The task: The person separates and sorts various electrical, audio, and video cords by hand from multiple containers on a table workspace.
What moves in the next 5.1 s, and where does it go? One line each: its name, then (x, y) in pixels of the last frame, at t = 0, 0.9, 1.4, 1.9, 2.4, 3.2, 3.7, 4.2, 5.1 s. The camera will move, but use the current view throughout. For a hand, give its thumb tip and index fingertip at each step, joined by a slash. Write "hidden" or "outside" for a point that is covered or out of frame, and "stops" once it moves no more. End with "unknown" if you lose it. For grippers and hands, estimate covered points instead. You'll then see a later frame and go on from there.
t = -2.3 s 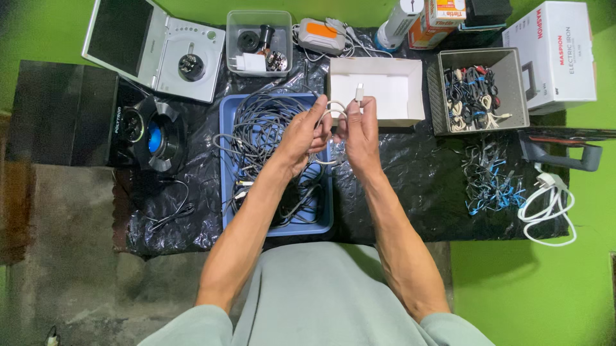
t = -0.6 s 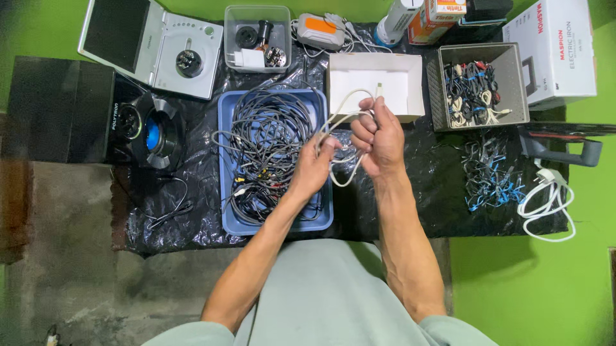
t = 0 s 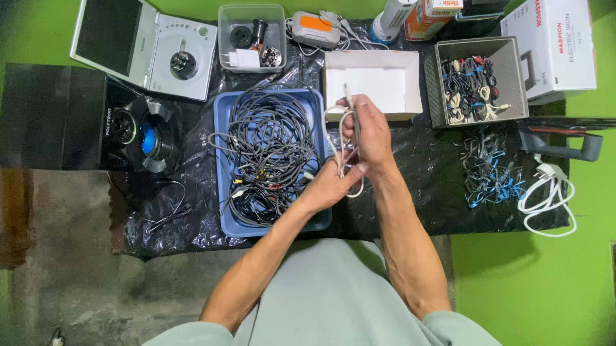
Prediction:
white USB cable: (343, 139) (287, 106) (317, 100) (377, 91) (378, 98) (379, 91) (376, 96) (387, 98) (383, 117)
left hand: (367, 165)/(368, 162) (308, 115)/(310, 112) (333, 99)/(336, 102) (349, 89)/(346, 87) (347, 113)/(344, 98) (345, 100)/(349, 108) (349, 110)/(358, 107) (330, 91)/(360, 103) (373, 131)/(379, 121)
right hand: (362, 97)/(340, 106) (337, 149)/(332, 158) (353, 121)/(351, 108) (391, 98)/(391, 92) (404, 99)/(404, 80) (401, 95)/(399, 78) (400, 89)/(393, 95) (412, 85)/(408, 92) (398, 96)/(392, 102)

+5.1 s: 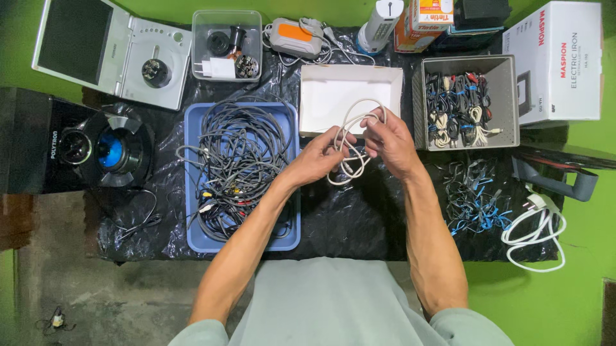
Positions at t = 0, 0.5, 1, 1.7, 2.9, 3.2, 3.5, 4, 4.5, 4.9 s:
white USB cable: (353, 142) (353, 99) (343, 99) (341, 88) (290, 117) stops
short thick grey cable: hidden hidden hidden hidden hidden (229, 179) (230, 170) (223, 146) (209, 144) (210, 122)
left hand: (343, 155)/(351, 144) (334, 100)/(338, 99) (326, 99)/(322, 90) (318, 84)/(324, 72) (171, 177)/(168, 168) (189, 197)/(183, 183) (188, 197)/(185, 185) (179, 195)/(165, 180) (191, 165)/(188, 155) (196, 159)/(205, 157)
right hand: (371, 120)/(365, 125) (375, 96)/(368, 90) (358, 98)/(358, 96) (371, 95)/(371, 86) (242, 166)/(242, 160) (246, 172)/(246, 166) (248, 161)/(249, 162) (249, 144)/(249, 150) (241, 150)/(242, 156) (255, 138)/(254, 144)

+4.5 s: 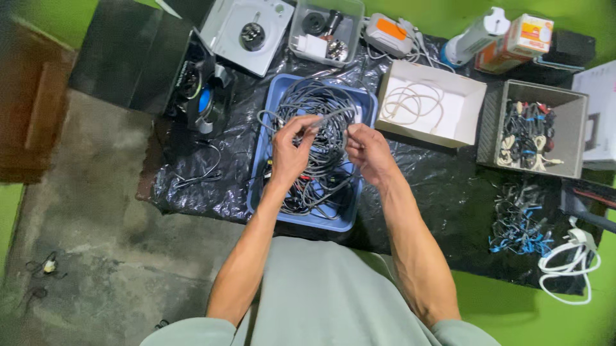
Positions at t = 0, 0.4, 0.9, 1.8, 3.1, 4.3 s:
short thick grey cable: (332, 114) (339, 95) (333, 68) (331, 90) (342, 111) (336, 113)
left hand: (316, 128)/(318, 118) (317, 125)/(320, 126) (308, 126)/(316, 134) (267, 111)/(279, 112) (349, 101)/(356, 95) (335, 82)/(346, 78)
right hand: (352, 129)/(350, 135) (372, 120)/(370, 125) (381, 78)/(374, 77) (389, 105)/(380, 93) (349, 126)/(340, 135) (345, 138)/(340, 142)

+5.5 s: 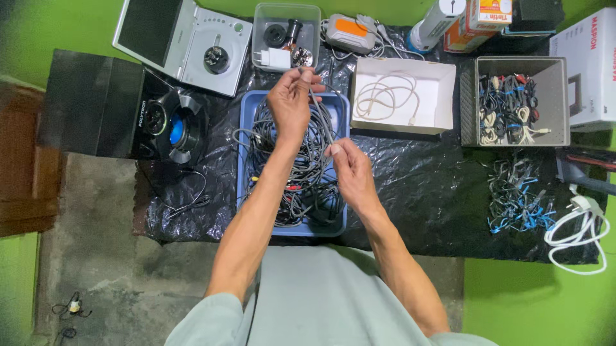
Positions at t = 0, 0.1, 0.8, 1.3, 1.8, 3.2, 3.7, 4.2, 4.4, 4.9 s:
short thick grey cable: (321, 115) (324, 116) (338, 126) (336, 124) (330, 116) (327, 114) (329, 111) (327, 105) (324, 105) (327, 112)
left hand: (307, 73)/(312, 70) (309, 74)/(315, 70) (340, 113)/(346, 111) (337, 115)/(343, 117) (329, 97)/(335, 99) (312, 69)/(324, 79) (320, 73)/(334, 87) (313, 61)/(327, 75) (310, 59)/(325, 74) (311, 85)/(330, 93)
right hand: (335, 146)/(329, 156) (340, 144)/(332, 154) (342, 143)/(335, 153) (341, 142)/(332, 147) (342, 146)/(335, 157) (339, 156)/(335, 172) (343, 157)/(331, 162) (339, 159)/(328, 164) (336, 161)/(327, 166) (344, 157)/(333, 156)

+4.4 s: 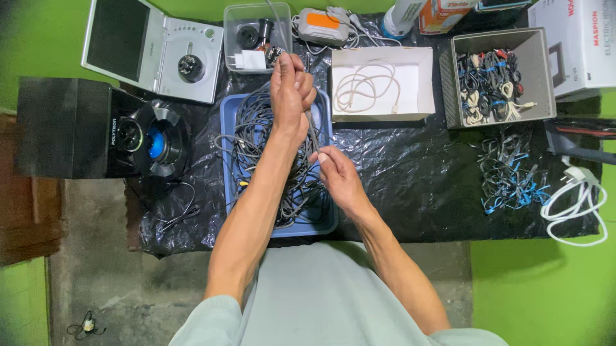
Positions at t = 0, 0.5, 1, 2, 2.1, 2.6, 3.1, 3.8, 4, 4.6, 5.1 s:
short thick grey cable: (301, 101) (307, 108) (291, 104) (274, 101) (274, 101) (271, 103) (268, 100) (267, 107) (277, 113) (304, 156) (321, 176)
left hand: (282, 56)/(299, 69) (286, 82)/(307, 88) (268, 72)/(287, 80) (240, 59)/(261, 66) (239, 59)/(260, 65) (234, 59)/(255, 65) (226, 55)/(247, 63) (222, 62)/(246, 67) (232, 66)/(256, 70) (294, 130)/(309, 151) (308, 157)/(319, 175)
right hand: (320, 157)/(311, 163) (329, 152)/(318, 152) (323, 160)/(313, 156) (325, 166)/(317, 163) (323, 164)/(317, 161) (332, 162)/(326, 161) (336, 161)/(331, 160) (345, 156)/(338, 158) (366, 150)/(361, 151) (384, 117)/(376, 116) (382, 104)/(374, 108)

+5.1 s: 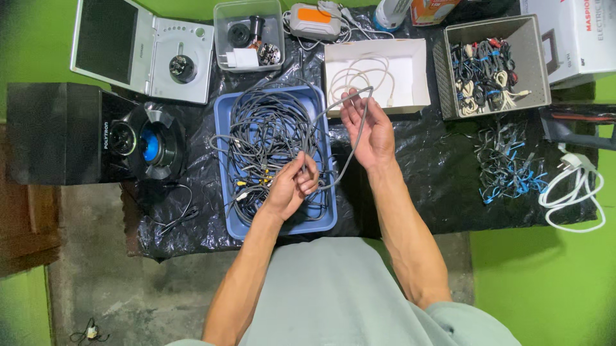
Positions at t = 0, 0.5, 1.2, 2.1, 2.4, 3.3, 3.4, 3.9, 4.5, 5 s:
short thick grey cable: (313, 173) (341, 145) (367, 74) (368, 77) (371, 73) (374, 70) (376, 67) (348, 75) stops
left hand: (299, 154)/(311, 172) (339, 167)/(328, 142) (347, 90)/(332, 72) (356, 101)/(353, 57) (356, 96)/(352, 63) (359, 93)/(349, 60) (363, 89)/(353, 56) (258, 137)/(248, 125) (248, 186)/(242, 174) (255, 167)/(245, 156)
right hand: (372, 98)/(364, 102) (412, 89)/(403, 89) (417, 63)/(412, 60) (398, 68)/(396, 65) (397, 66)/(393, 61) (397, 72)/(398, 63) (399, 71)/(399, 63) (363, 96)/(363, 86) (290, 119)/(286, 111) (266, 113)/(269, 111)

